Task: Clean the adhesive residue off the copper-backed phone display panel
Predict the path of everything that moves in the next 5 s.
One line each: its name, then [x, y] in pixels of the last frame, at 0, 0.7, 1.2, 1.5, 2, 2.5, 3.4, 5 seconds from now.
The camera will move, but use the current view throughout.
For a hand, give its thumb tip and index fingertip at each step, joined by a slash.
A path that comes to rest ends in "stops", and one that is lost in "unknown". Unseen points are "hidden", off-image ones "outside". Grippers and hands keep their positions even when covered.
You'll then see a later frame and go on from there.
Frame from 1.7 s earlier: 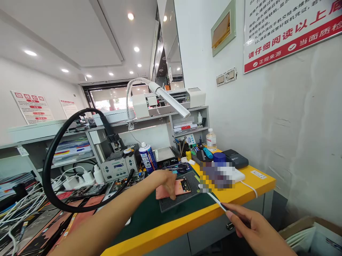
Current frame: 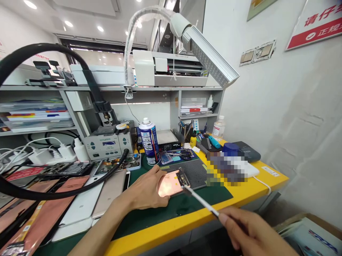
copper-backed phone display panel: [172, 183] [173, 188] [174, 187] [173, 187] [174, 187] [168, 190] stops
white and black toothbrush: [212, 210] [204, 187] [206, 191] [204, 187] [207, 191] [207, 186] [206, 189] [209, 184]
left hand: [167, 199]/[169, 177] [168, 200]/[169, 188] [168, 201]/[171, 184] [168, 202]/[171, 183] [168, 202]/[171, 178] [145, 163]/[156, 160] [135, 185]/[124, 207] [148, 202]/[150, 177]
right hand: [217, 213]/[224, 238] [209, 189]/[204, 190] [211, 190]/[207, 196] [209, 188]/[203, 189] [210, 190]/[202, 190] [210, 186]/[204, 186] [211, 189]/[205, 187] [212, 186]/[205, 179]

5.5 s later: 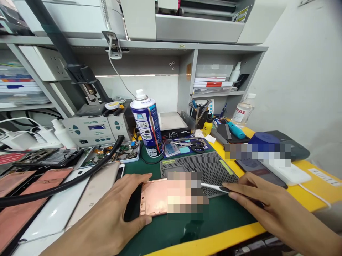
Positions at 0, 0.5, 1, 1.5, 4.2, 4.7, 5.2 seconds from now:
white and black toothbrush: [227, 191] [230, 193] [232, 196] [236, 196] hidden hidden hidden

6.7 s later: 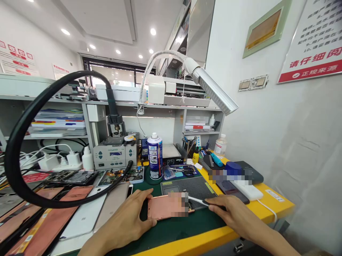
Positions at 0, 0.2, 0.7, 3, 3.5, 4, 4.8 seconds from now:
white and black toothbrush: [208, 206] [206, 201] [204, 198] hidden hidden hidden [212, 211]
right hand: [210, 205]/[204, 205] [209, 203]/[202, 201] [207, 200]/[201, 197] unknown

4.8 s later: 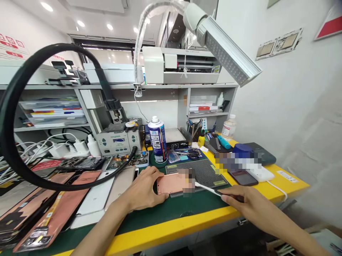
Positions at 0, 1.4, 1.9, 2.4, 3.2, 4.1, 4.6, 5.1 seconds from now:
white and black toothbrush: [218, 193] hidden hidden [220, 191] [217, 191] [213, 181] stops

